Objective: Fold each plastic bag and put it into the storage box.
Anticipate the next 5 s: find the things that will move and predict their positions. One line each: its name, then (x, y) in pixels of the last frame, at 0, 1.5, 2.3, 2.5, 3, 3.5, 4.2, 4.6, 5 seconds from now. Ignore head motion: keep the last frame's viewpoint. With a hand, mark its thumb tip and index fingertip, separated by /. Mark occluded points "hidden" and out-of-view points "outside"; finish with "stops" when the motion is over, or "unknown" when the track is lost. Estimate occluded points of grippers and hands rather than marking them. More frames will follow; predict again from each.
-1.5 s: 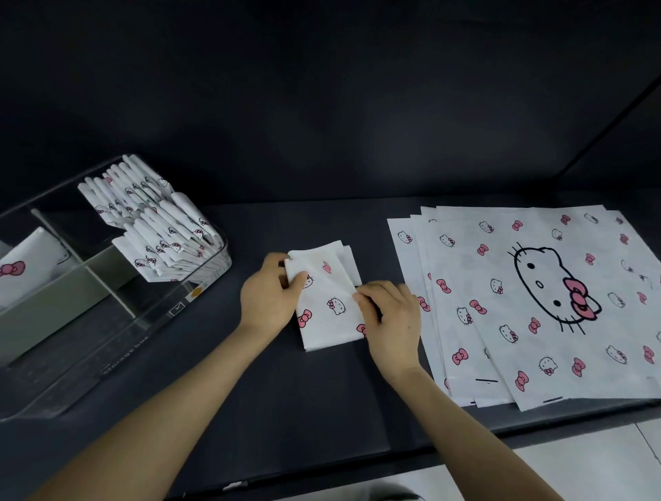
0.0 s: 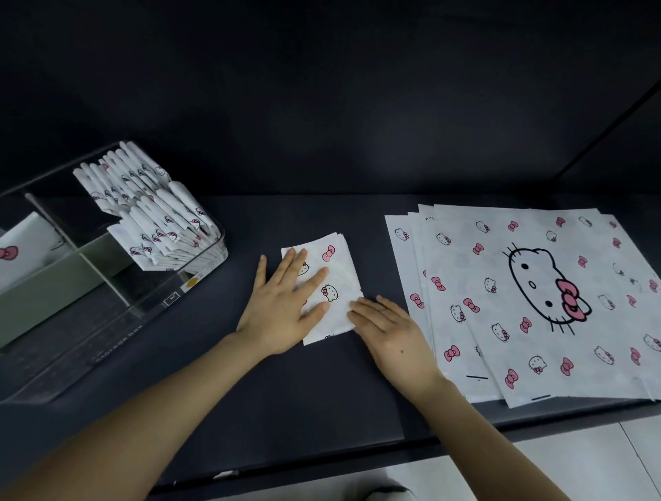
white Hello Kitty plastic bag: (325, 289) (327, 308) (326, 311) (337, 311) (334, 317) (327, 317) (315, 294) (200, 288) (81, 223)
left hand: (327, 299)/(324, 267) (296, 305)/(295, 288) (313, 311)/(314, 285) (312, 312)/(314, 284) (318, 324)/(312, 289) (301, 309)/(308, 298) (307, 278)/(306, 265) (140, 231)/(163, 227) outside
right hand: (365, 325)/(353, 314) (352, 299)/(363, 319) (337, 306)/(345, 286) (360, 313)/(369, 294) (350, 321)/(355, 329) (351, 305)/(356, 289) (325, 283)/(316, 284) (191, 264)/(179, 268) (41, 192)/(33, 171)

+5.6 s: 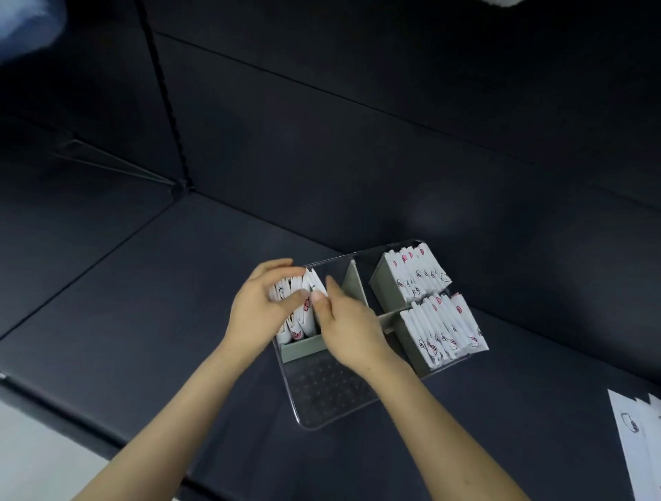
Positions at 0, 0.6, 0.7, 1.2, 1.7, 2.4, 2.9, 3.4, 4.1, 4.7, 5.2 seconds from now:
white Hello Kitty plastic bag: (315, 289) (332, 290) (351, 284) (349, 296) stops
left hand: (306, 292)/(311, 269) (318, 276)/(326, 257) (347, 285)/(355, 268) (522, 419)/(529, 413) (535, 476)/(515, 438) outside/(568, 417) (503, 446)/(490, 456) (474, 408)/(468, 401) (483, 412)/(473, 395) (551, 485)/(534, 432) (547, 471)/(537, 427)
right hand: (315, 288)/(326, 269) (328, 304)/(332, 283) (344, 305)/(342, 290) (626, 470)/(610, 454) outside outside outside outside outside outside outside

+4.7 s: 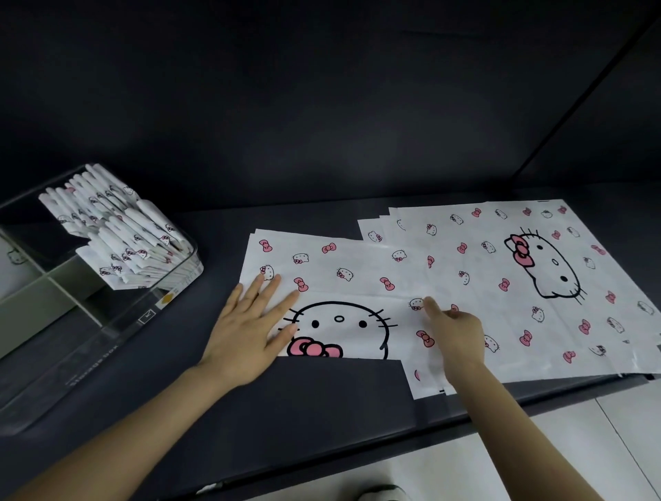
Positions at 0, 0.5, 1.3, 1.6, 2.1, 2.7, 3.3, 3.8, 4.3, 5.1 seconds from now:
white Hello Kitty plastic bag: (337, 302) (342, 295) (344, 302) (347, 304) (324, 330) (335, 307) (346, 307) (329, 307) (349, 310) (339, 338)
left hand: (295, 322)/(294, 287) (299, 312)/(299, 281) (310, 335)/(303, 276) (311, 336)/(302, 273) (254, 371)/(268, 329) (251, 278)/(249, 286) (307, 306)/(291, 283) (322, 320)/(300, 280) (321, 323)/(301, 272) (306, 332)/(314, 280)
right hand: (428, 305)/(448, 331) (428, 329)/(439, 333) (417, 347)/(421, 319) (391, 349)/(389, 351) (393, 358)/(400, 372) (418, 294)/(416, 299) (415, 290)/(417, 295) (325, 309)/(326, 291) (398, 310)/(401, 293) (387, 358)/(387, 337)

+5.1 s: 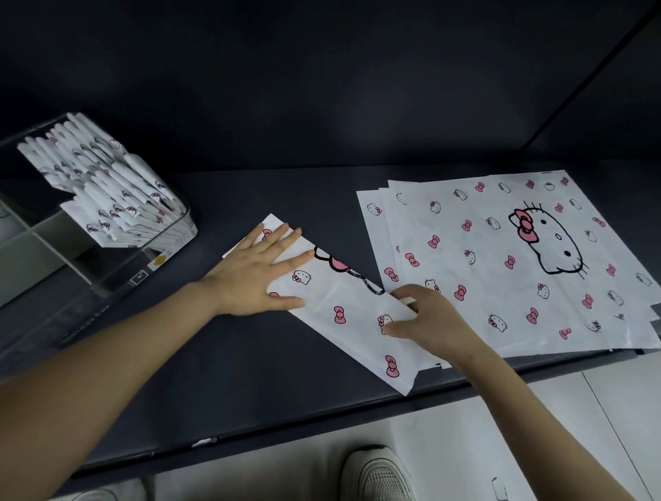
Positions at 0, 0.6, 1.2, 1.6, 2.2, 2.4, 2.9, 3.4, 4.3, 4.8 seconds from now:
white Hello Kitty plastic bag: (336, 300) (309, 290) (300, 276) (302, 273) (302, 277) (302, 278) (298, 290) (301, 286) (294, 284) (308, 286)
left hand: (302, 298)/(311, 247) (322, 333)/(326, 312) (287, 293)/(277, 262) (296, 287)/(300, 264) (298, 297)/(294, 254) (299, 298)/(295, 253) (288, 352)/(294, 309) (274, 275)/(261, 295) (284, 284)/(285, 261) (280, 288)/(280, 262)
right hand: (383, 326)/(384, 306) (367, 305)/(361, 308) (328, 281)/(328, 288) (323, 280)/(336, 294) (339, 287)/(365, 265) (333, 305)/(334, 284) (331, 309)/(329, 311) (314, 275)/(319, 288) (297, 279)/(305, 265) (328, 279)/(338, 266)

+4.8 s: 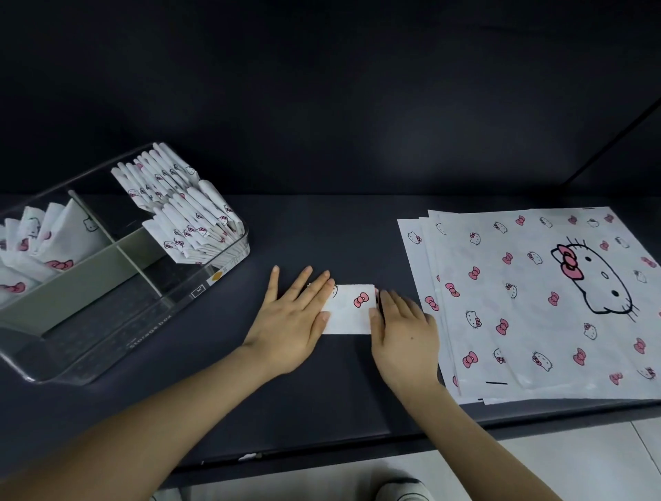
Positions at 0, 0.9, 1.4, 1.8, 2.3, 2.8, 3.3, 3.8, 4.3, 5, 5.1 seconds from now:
white Hello Kitty plastic bag: (347, 309) (330, 309) (234, 264) (151, 232) (55, 210) (45, 243) (78, 224) stops
white Hello Kitty plastic bag: (582, 291) (582, 291) (582, 291) (582, 291) (582, 291) (582, 291) (582, 291) (582, 291) (566, 294) (405, 245) (404, 248)
left hand: (323, 310)/(323, 285) (307, 305)/(307, 299) (209, 230)/(212, 223) (56, 217)/(80, 221) outside/(15, 227) outside (171, 246)/(186, 238) (308, 318)/(308, 296) (324, 302)/(317, 272) (317, 287)/(319, 301) (307, 293)/(308, 301)
right hand: (372, 305)/(379, 292) (357, 305)/(367, 299) (188, 292)/(197, 233) (137, 202)/(102, 206) (17, 185)/(11, 161) (5, 246)/(30, 224) (301, 238)/(308, 236) (452, 322)/(452, 312) (440, 330)/(436, 335) (521, 305)/(482, 314) (526, 313)/(480, 326)

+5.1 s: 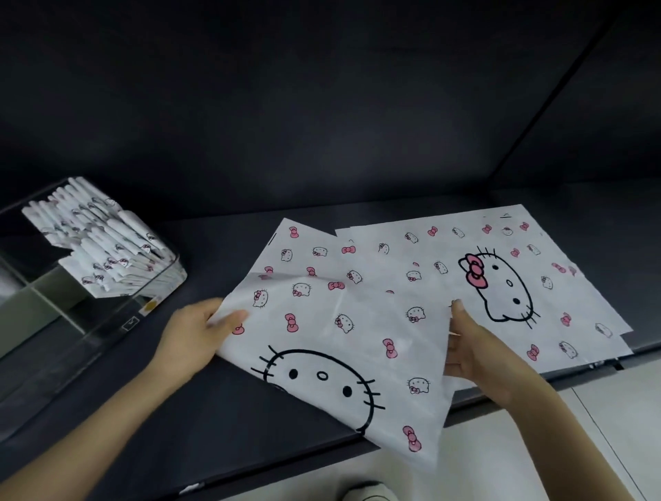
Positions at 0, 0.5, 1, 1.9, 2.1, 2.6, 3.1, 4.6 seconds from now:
white Hello Kitty plastic bag: (320, 256) (308, 276) (298, 326) (329, 295) (332, 291) (329, 286) (326, 287) (302, 322)
white Hello Kitty plastic bag: (339, 362) (322, 375) (279, 427) (296, 415) stops
left hand: (244, 311)/(245, 318) (203, 307)/(219, 319) (213, 305)/(226, 302) (266, 303)/(265, 285) (273, 312)/(276, 294) (282, 311)/(283, 282) (291, 318)/(289, 274) (231, 308)/(239, 308)
right hand: (447, 304)/(414, 321) (420, 337)/(421, 354) (375, 378)/(372, 403) (412, 280)/(411, 279) (410, 274)/(409, 274) (419, 274)/(418, 265) (412, 276)/(424, 252) (383, 343)/(379, 336)

